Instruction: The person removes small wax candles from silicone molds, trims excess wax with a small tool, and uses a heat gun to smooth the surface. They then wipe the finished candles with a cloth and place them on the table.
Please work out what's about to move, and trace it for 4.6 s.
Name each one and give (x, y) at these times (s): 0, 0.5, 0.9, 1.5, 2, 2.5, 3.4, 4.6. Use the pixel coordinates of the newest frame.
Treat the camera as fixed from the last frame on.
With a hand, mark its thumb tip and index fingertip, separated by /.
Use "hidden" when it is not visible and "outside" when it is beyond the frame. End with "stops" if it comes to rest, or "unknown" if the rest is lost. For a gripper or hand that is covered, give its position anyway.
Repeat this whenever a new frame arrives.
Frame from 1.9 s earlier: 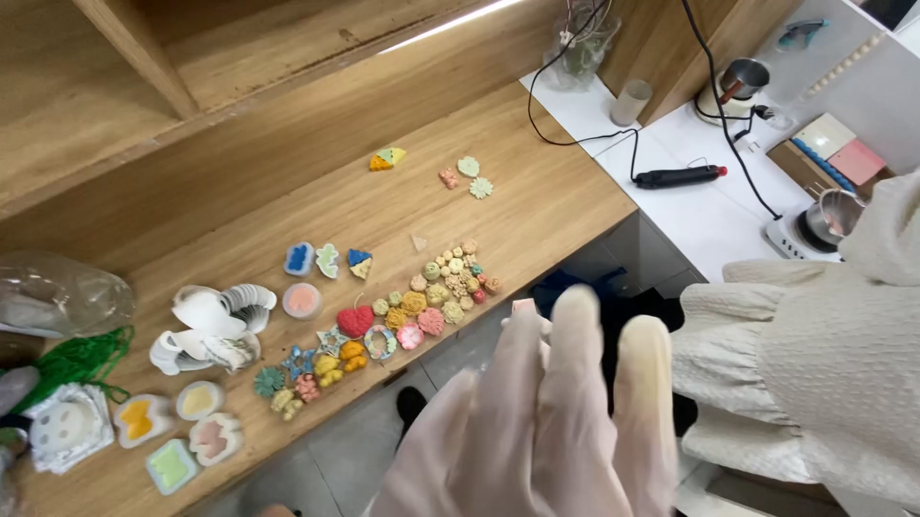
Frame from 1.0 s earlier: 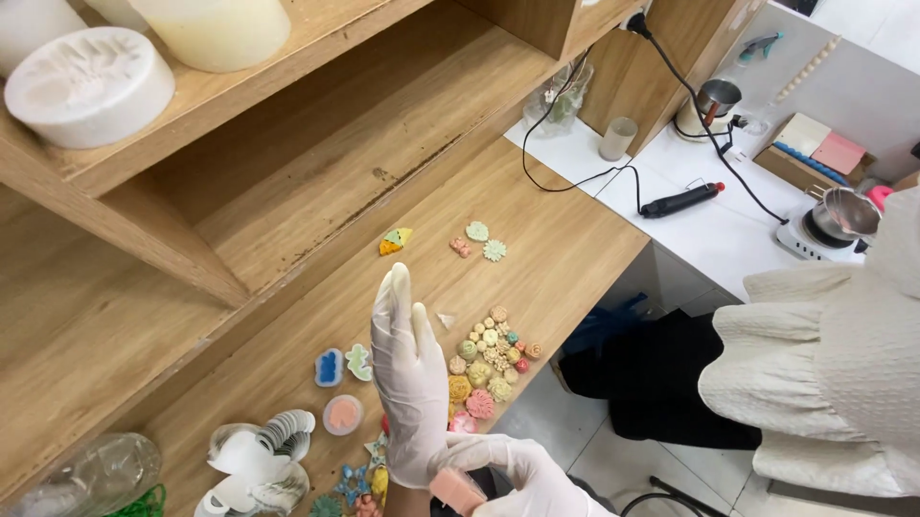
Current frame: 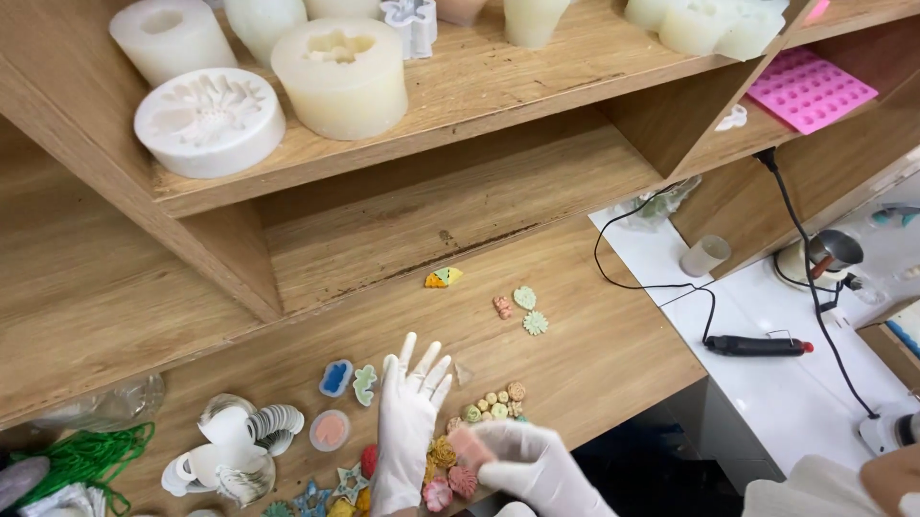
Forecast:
pink tree-shaped wax candle: (471, 448) (534, 393) (532, 404) (538, 425) (520, 428) (524, 415) (516, 401) (488, 409)
left hand: (390, 360)/(417, 335) (479, 384)/(514, 368) (501, 389)/(536, 383) (506, 406)/(539, 409) (486, 416)/(518, 407) (474, 400)/(504, 380) (461, 388)/(492, 374) (457, 393)/(487, 378)
right hand: (484, 473)/(465, 436) (530, 416)/(555, 371) (534, 426)/(554, 386) (536, 450)/(565, 403) (524, 450)/(536, 407) (518, 433)/(540, 400) (507, 424)/(531, 391) (487, 433)/(500, 396)

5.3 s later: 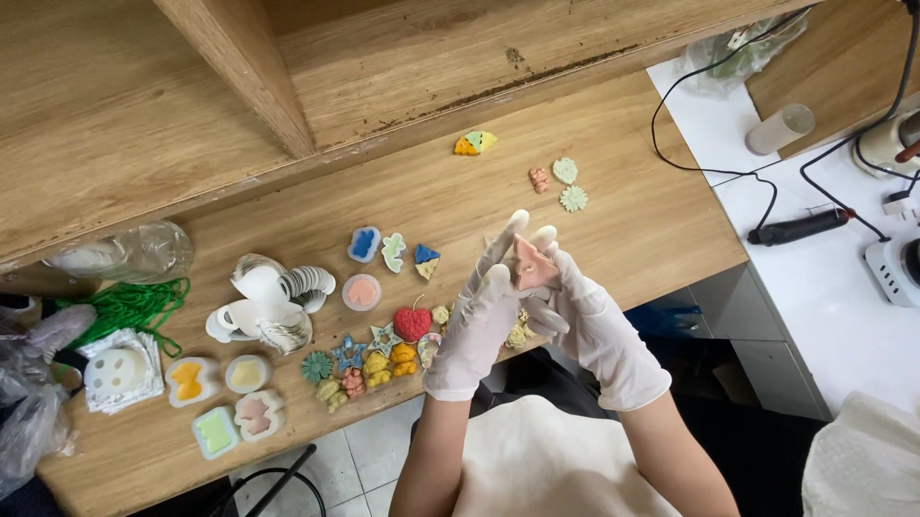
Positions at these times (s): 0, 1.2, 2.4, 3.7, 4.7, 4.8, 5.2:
pink tree-shaped wax candle: (532, 266) (511, 309) (523, 293) (533, 301) (581, 296) (577, 296) (618, 303)
left hand: (499, 269)/(522, 219) (533, 333)/(531, 291) (515, 305)/(525, 267) (513, 299)/(513, 278) (511, 290)/(560, 276) (518, 294)/(564, 287) (542, 281)/(585, 281)
right hand: (567, 254)/(523, 273) (532, 320)/(536, 311) (638, 277)/(614, 280) (552, 304)/(532, 289) (575, 313)/(601, 276) (570, 318)/(590, 275) (611, 322)/(648, 267)

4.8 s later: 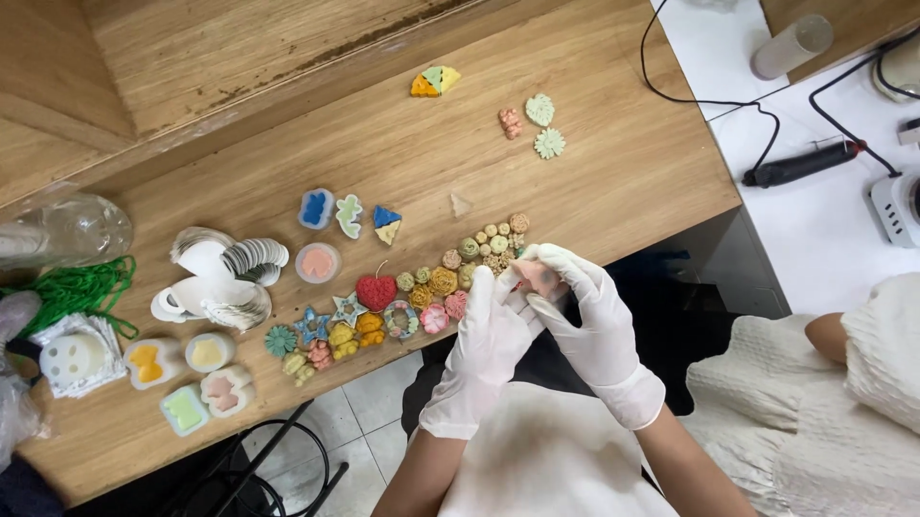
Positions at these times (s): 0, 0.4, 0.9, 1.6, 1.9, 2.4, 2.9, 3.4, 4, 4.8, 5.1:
pink tree-shaped wax candle: (538, 276) (582, 285) (524, 283) (394, 257) (475, 222) (463, 221) (460, 229) (455, 235) (454, 254) (441, 249) (445, 260)
left hand: (477, 270)/(532, 258) (504, 255)/(556, 250) (470, 265)/(529, 252) (350, 246)/(380, 201) (403, 220)/(434, 183) (432, 207)/(471, 178) (421, 212)/(463, 188) (418, 215)/(459, 189) (427, 235)/(463, 217) (456, 265)/(430, 229) (447, 275)/(426, 244)
right hand: (532, 298)/(551, 253) (575, 304)/(616, 244) (534, 308)/(538, 257) (401, 286)/(406, 240) (455, 242)/(502, 208) (454, 237)/(476, 204) (454, 251)/(474, 215) (444, 249)/(473, 219) (439, 276)/(457, 235) (458, 275)/(450, 235) (457, 285)/(465, 232)

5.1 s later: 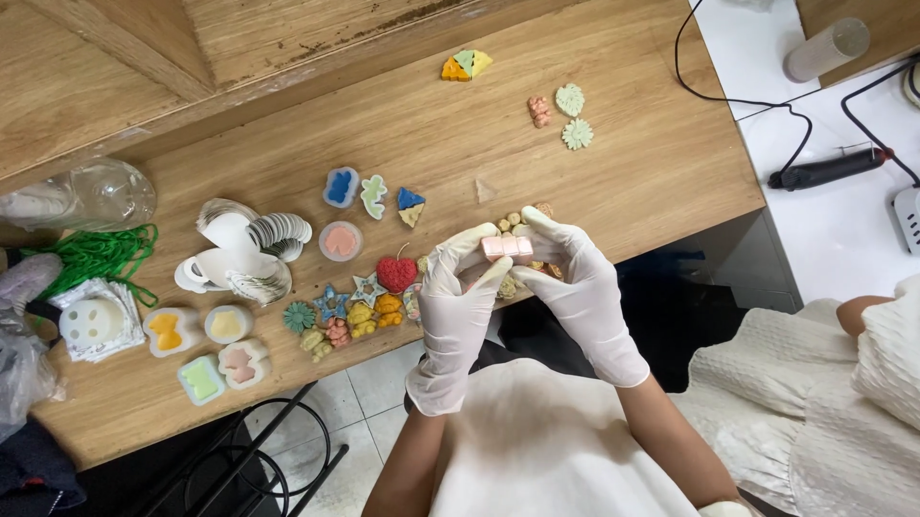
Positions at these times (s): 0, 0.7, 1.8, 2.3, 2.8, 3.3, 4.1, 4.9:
pink tree-shaped wax candle: (506, 247) (506, 261) (506, 261) (508, 261) (513, 270) (514, 286) (511, 283) (496, 280)
left hand: (508, 262)/(488, 230) (507, 279)/(480, 244) (510, 285)/(477, 229) (499, 275)/(492, 235) (539, 300)/(496, 231) (540, 323)/(512, 234) (528, 314)/(521, 243) (503, 306)/(499, 238)
right hand: (516, 273)/(527, 219) (520, 279)/(525, 238) (519, 276)/(534, 243) (521, 278)/(528, 241) (523, 293)/(546, 256) (537, 291)/(538, 266) (539, 294)/(525, 274) (573, 261)/(574, 258)

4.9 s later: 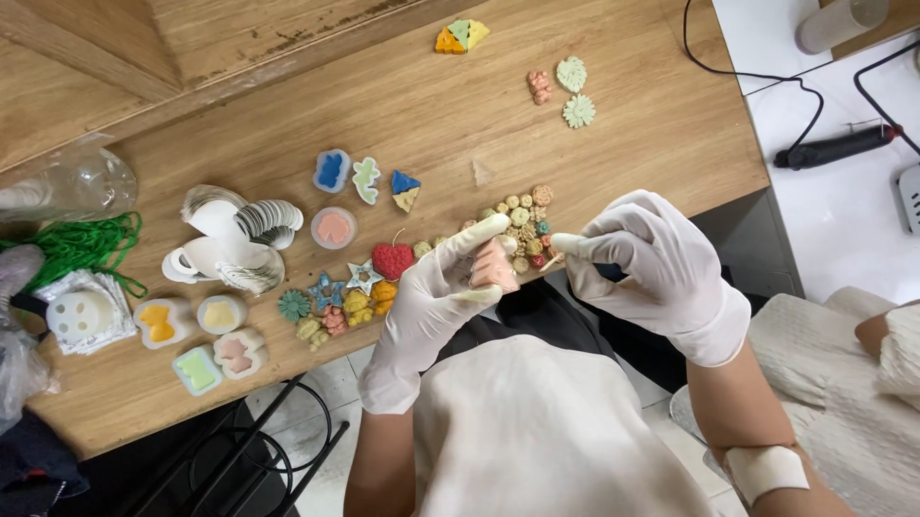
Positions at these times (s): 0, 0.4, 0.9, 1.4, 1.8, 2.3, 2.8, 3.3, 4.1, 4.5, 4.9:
pink tree-shaped wax candle: (493, 267) (504, 283) (513, 289) (514, 290) (518, 287) (518, 283) (524, 283) (530, 288) (537, 296) (535, 302) (523, 264)
short white candle wick: (552, 261) (564, 266) (542, 288) (542, 291) (543, 289) hidden hidden hidden hidden (552, 309) (523, 263)
left hand: (500, 295)/(496, 223) (508, 328)/(505, 227) (527, 336)/(527, 243) (531, 335)/(532, 240) (533, 329)/(529, 238) (532, 321)/(523, 235) (536, 324)/(528, 237) (544, 327)/(537, 240) (550, 334)/(554, 247) (519, 341)/(551, 244) (504, 274)/(533, 232)
right hand: (573, 248)/(574, 245) (589, 249)/(591, 250) (561, 296)/(581, 289) (563, 291)/(575, 294) (562, 292)/(563, 290) (553, 289)/(550, 276) (555, 300)/(560, 271) (551, 305)/(562, 280) (561, 317)/(558, 290) (568, 325)/(605, 267) (552, 283)/(575, 218)

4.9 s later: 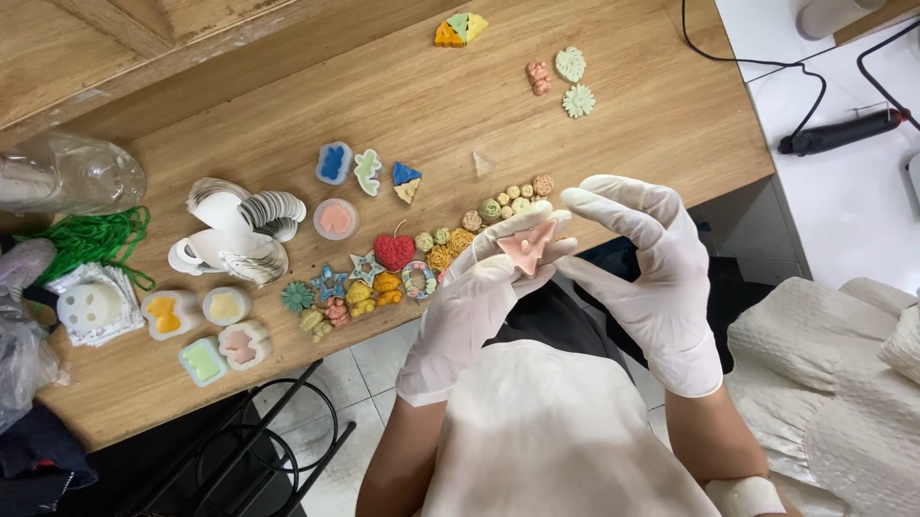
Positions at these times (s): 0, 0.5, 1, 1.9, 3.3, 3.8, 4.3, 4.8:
pink tree-shaped wax candle: (528, 247) (529, 251) (523, 244) (513, 221) (489, 242) (454, 238) (408, 256) (420, 262)
left hand: (508, 256)/(537, 215) (534, 266)/(540, 232) (541, 279)/(534, 211) (493, 222)/(486, 189) (461, 243)/(484, 232) (423, 237)/(447, 217) (400, 241)/(410, 228) (408, 245)/(426, 235)
right hand: (556, 266)/(579, 198) (563, 259)/(576, 204) (571, 256)/(573, 200) (531, 215)/(522, 203) (532, 234)/(532, 217) (482, 239)/(482, 226) (405, 310)/(368, 231) (417, 292)/(385, 230)

